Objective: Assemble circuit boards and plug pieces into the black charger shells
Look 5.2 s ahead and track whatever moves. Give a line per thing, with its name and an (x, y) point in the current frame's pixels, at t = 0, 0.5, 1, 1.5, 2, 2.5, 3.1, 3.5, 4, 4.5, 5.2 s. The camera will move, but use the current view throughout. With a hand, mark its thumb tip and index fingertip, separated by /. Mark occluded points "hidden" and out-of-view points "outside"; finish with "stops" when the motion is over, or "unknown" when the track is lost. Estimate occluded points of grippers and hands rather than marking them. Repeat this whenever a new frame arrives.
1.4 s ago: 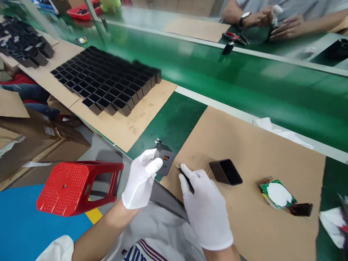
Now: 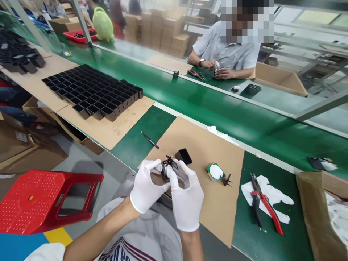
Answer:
left hand: (166, 176)/(160, 160) (167, 176)/(166, 159) (168, 174)/(166, 163) (167, 174)/(166, 164) (165, 173)/(164, 162) (166, 173)/(163, 162) (166, 171)/(163, 161) (165, 168)/(163, 160) (164, 167)/(164, 166) (161, 168)/(163, 165) (164, 166)/(165, 162)
right hand: (171, 168)/(176, 160) (177, 177)/(168, 167) (170, 169)/(169, 164) (168, 170)/(168, 161) (168, 174)/(170, 165) (164, 178)/(171, 160) (171, 172)/(169, 167) (167, 171)/(165, 168) (167, 169)/(166, 166) (165, 175)/(164, 163) (172, 175)/(167, 163)

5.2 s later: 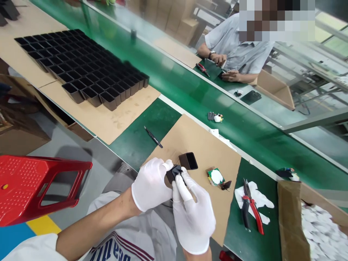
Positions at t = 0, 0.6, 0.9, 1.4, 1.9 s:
left hand: (170, 170)/(171, 165) (167, 169)/(165, 172) (168, 168)/(165, 172) (168, 170)/(169, 163) (161, 179)/(170, 164)
right hand: (179, 181)/(177, 169) (171, 172)/(172, 164) (170, 171)/(173, 165) (177, 181)/(175, 171) (176, 183)/(177, 168)

